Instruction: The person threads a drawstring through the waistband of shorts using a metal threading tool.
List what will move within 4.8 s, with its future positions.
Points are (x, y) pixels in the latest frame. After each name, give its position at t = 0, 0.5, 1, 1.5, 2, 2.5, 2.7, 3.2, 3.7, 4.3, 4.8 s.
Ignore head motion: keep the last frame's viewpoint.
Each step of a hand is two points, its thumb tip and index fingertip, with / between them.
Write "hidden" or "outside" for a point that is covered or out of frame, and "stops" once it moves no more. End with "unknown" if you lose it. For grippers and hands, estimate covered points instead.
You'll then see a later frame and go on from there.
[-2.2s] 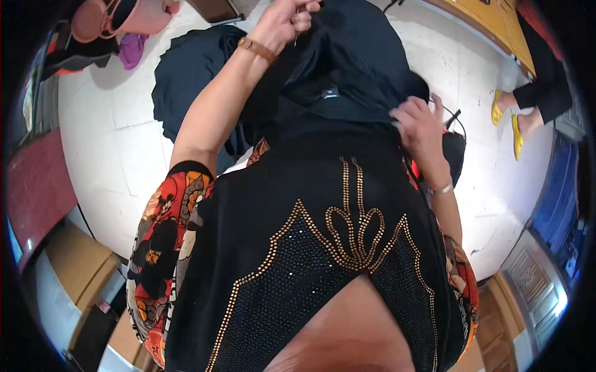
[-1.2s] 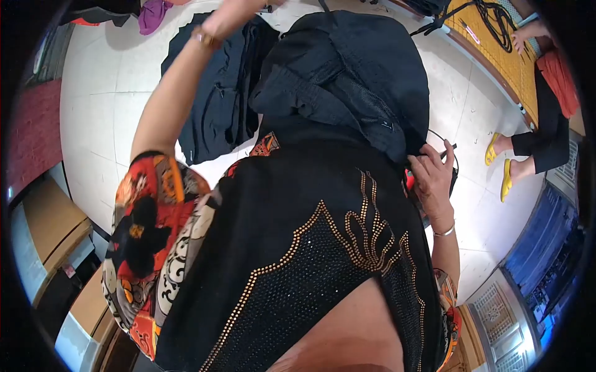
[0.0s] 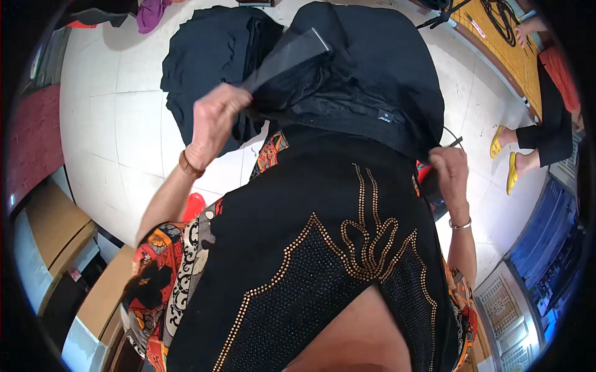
black shorts: (356, 76) (340, 78) (336, 74) (357, 68) (379, 54) (375, 48) stops
thin metal threading tool: (284, 63) (238, 59) (224, 69) (328, 98) (319, 36) (350, 28) (354, 24) outside outside (377, 2) outside
black drawstring: hidden hidden hidden hidden hidden (346, 56) (353, 52) (399, 20) (410, 12) (396, 18) (372, 4)
left hand: (248, 104)/(250, 98) (234, 111)/(235, 95) (231, 100)/(234, 96) (300, 100)/(300, 96) (304, 63)/(306, 66) (336, 58)/(338, 54) (341, 52)/(341, 45) outside (376, 29)/(380, 38) (381, 16)/(379, 29) (368, 14)/(369, 25)
right hand: (435, 159)/(435, 148) (460, 145)/(459, 133) (444, 149)/(442, 126) (395, 116)/(390, 103) (390, 90)/(390, 91) (354, 70)/(351, 60) (348, 69)/(344, 57) (383, 5)/(370, 5) outside outside (437, 32)/(432, 31)

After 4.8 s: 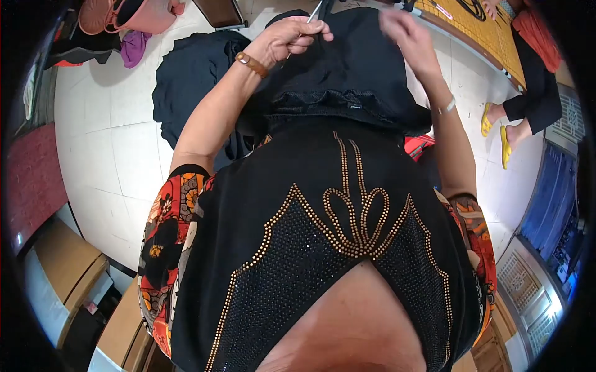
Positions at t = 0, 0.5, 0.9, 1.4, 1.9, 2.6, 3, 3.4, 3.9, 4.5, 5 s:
black shorts: (340, 74) (337, 71) (331, 71) (328, 66) (329, 77) (313, 76) (318, 77) (317, 74) (334, 75) (342, 78) (348, 78)
thin metal threading tool: (314, 13) (262, 70) (239, 68) (198, 85) (197, 90) (221, 64) (240, 61) (284, 42) (247, 28) (251, 27) (225, 33)
black drawstring: (325, 15) (319, 49) (319, 49) (319, 49) (319, 49) hidden hidden hidden hidden hidden hidden
left hand: (324, 24)/(328, 34) (255, 91)/(243, 99) (238, 106)/(238, 112) (207, 84)/(213, 80) (208, 83)/(215, 78) (221, 69)/(232, 74) (239, 73)/(247, 81) (279, 73)/(277, 80) (252, 48)/(261, 48) (245, 48)/(258, 52) (226, 53)/(236, 59)
right hand: (390, 26)/(387, 27) (422, 124)/(420, 118) (420, 123)/(420, 113) (434, 113)/(431, 109) (450, 106)/(439, 105) (349, 88)/(346, 83) (383, 45)/(374, 46) (374, 41)/(366, 46) (400, 48)/(399, 47) (430, 98)/(415, 99) (438, 94)/(419, 97)

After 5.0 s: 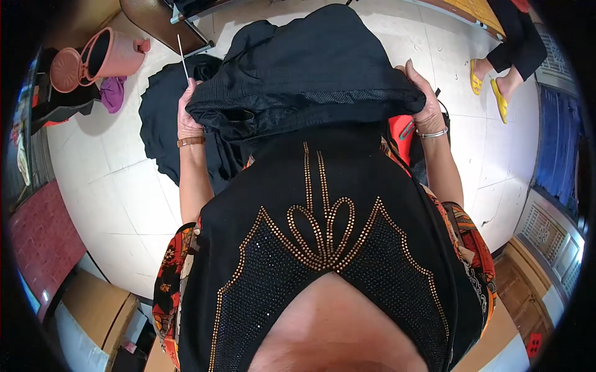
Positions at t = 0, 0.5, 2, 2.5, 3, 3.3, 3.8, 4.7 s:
black shorts: (307, 74) (305, 76) (304, 78) (308, 77) (308, 72) (303, 72) (304, 79) (282, 81)
thin metal threading tool: (183, 63) (171, 52) (252, 106) (277, 89) (232, 90) (213, 90) (180, 109) (210, 84)
left hand: (190, 82)/(201, 85) (192, 79)/(199, 74) (255, 133)/(258, 157) (270, 111)/(276, 132) (256, 120)/(249, 135) (241, 126)/(231, 142) (199, 131)/(213, 139) (217, 110)/(218, 113)
right hand: (410, 63)/(391, 72) (411, 54)/(393, 60) (401, 68)/(386, 68) (401, 69)/(384, 70) (401, 72)/(386, 70) (397, 72)/(382, 71) (404, 85)/(388, 88) (383, 76)/(383, 76)

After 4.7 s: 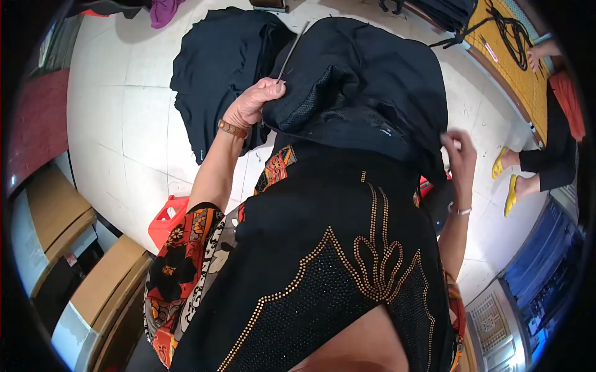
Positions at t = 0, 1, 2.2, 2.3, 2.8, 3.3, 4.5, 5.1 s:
thin metal threading tool: (291, 54) (309, 55) (314, 106) (317, 103) (303, 88) (319, 28) (416, 78) (426, 76)
black drawstring: hidden hidden (371, 98) (376, 105) (401, 117) (416, 145) (462, 98) (470, 88)
left hand: (283, 83)/(283, 87) (292, 89)/(286, 86) (290, 130)/(267, 128) (291, 127)/(270, 127) (282, 112)/(276, 118) (317, 92)/(332, 89) (409, 104)/(410, 98) (415, 96)/(417, 93)
right hand: (443, 137)/(442, 136) (435, 109)/(425, 99) (368, 117)/(361, 108) (373, 118)/(366, 107) (412, 103)/(393, 93) (444, 115)/(416, 95) (517, 95)/(505, 77) (507, 72)/(500, 57)

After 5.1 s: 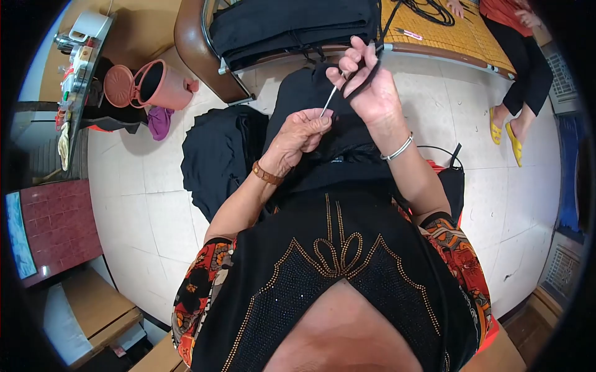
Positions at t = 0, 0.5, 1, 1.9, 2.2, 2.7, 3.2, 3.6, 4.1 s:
thin metal threading tool: (329, 100) (324, 88) (325, 83) (326, 89) (321, 90) (312, 91) (319, 92) (322, 93) (326, 95)
black drawstring: (359, 84) (353, 78) (356, 92) (363, 96) (360, 99) (353, 101) (358, 107) (358, 110) (362, 111)
right hand: (372, 45)/(356, 42) (380, 46)/(353, 38) (377, 56)/(349, 48) (385, 68)/(364, 68) (388, 68)/(370, 69) (392, 73)/(376, 69) (394, 80)/(371, 77) (392, 90)/(371, 87) (393, 94)/(381, 86)

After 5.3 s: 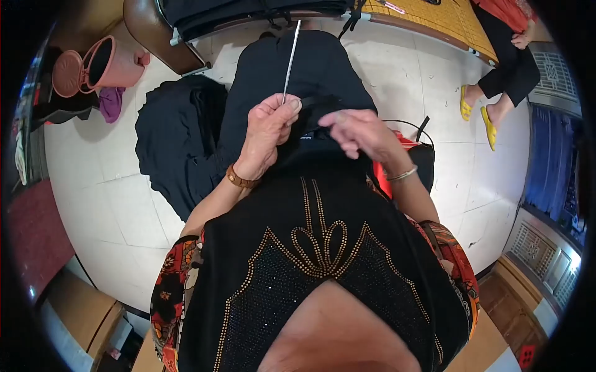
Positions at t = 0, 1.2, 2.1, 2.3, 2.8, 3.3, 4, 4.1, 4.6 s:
black drawstring: (317, 104) (336, 102) (336, 97) (334, 97) (334, 97) (329, 100) (335, 107) (331, 111) hidden
right hand: (340, 116)/(328, 122) (348, 105)/(349, 75) (358, 93)/(354, 81) (357, 91)/(354, 82) (367, 86)/(361, 80) (374, 89)/(368, 84) (374, 116)/(371, 106) (378, 118)/(375, 106) (385, 170)/(369, 86)

